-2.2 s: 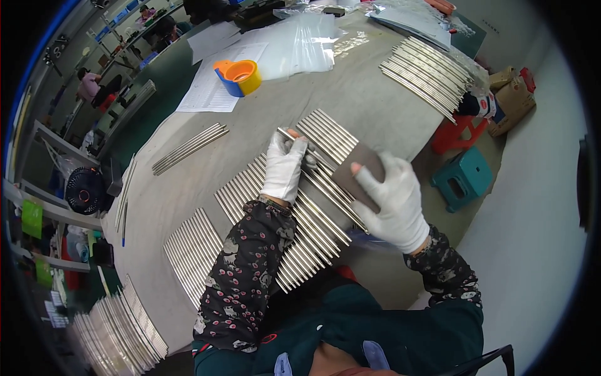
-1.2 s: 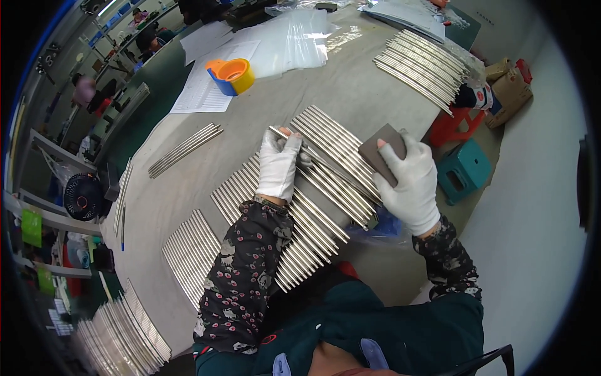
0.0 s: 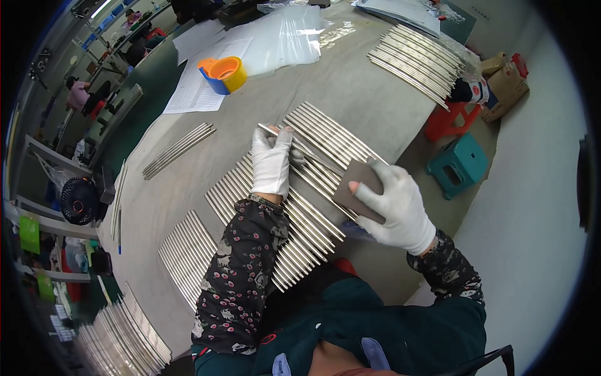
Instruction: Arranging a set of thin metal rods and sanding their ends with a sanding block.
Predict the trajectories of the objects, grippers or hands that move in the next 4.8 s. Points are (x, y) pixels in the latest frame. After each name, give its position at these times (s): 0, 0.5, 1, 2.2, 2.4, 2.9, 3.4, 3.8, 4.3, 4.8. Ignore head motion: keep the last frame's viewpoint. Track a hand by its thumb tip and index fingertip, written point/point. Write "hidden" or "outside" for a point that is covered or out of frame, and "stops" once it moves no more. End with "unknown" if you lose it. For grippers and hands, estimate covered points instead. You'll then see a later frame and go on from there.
brown sanding block: (361, 191) (385, 162) (348, 185) (389, 147) (389, 150) (344, 168) (371, 145) (342, 156) (352, 142) (328, 143)
right hand: (361, 218)/(354, 188) (382, 186)/(385, 151) (352, 212)/(343, 177) (384, 168)/(388, 136) (385, 171)/(389, 138) (346, 194)/(341, 160) (367, 166)/(367, 132) (340, 185)/(338, 147) (351, 165)/(351, 130) (330, 172)/(325, 138)

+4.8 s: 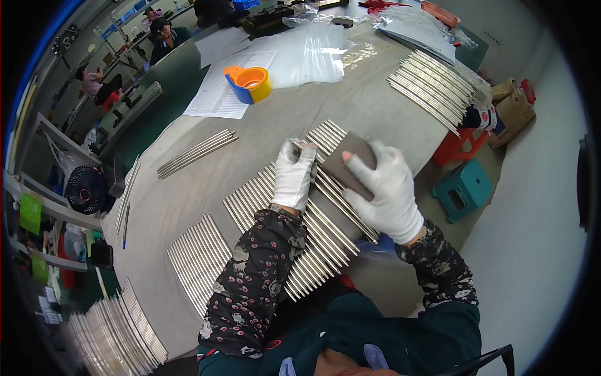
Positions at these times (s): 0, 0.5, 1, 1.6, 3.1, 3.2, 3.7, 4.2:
brown sanding block: (349, 164) (355, 163) (382, 160) (353, 180) (368, 169) (368, 169) (375, 171) (389, 166)
right hand: (348, 191)/(347, 159) (353, 186)/(352, 153) (379, 181)/(381, 149) (354, 204)/(351, 173) (363, 196)/(367, 161) (364, 196)/(368, 161) (372, 196)/(374, 165) (385, 186)/(389, 156)

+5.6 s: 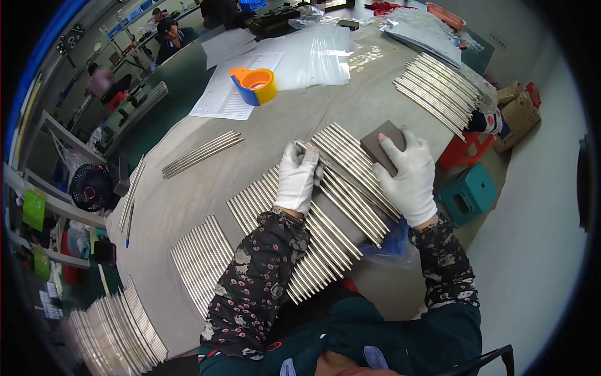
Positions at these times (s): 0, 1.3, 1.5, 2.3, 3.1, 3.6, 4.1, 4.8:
brown sanding block: (384, 147) (361, 169) (361, 171) (405, 124) (403, 126) (404, 124) stops
thin metal rod: (347, 177) (337, 172) (335, 170) hidden hidden hidden hidden hidden
small bunch of metal rods: (354, 207) (354, 207) (354, 207) (350, 194) (343, 174) (342, 176) (342, 177) (345, 187)
wide row of metal rods: (296, 234) (296, 234) (296, 234) (296, 234) (296, 234) (296, 234) (296, 234) (279, 233)
left hand: (312, 147)/(310, 151) (316, 144)/(310, 152) (316, 141)/(308, 149) (355, 221)/(354, 177) (396, 262)/(408, 215) (388, 271)/(406, 224) (377, 268)/(394, 215) (337, 308)/(335, 257)
right hand: (376, 165)/(383, 136) (361, 197)/(360, 165) (360, 194)/(360, 163) (400, 138)/(405, 114) (398, 139)/(404, 115) (398, 138)/(403, 115) (398, 137)/(404, 113) (402, 134)/(407, 111)

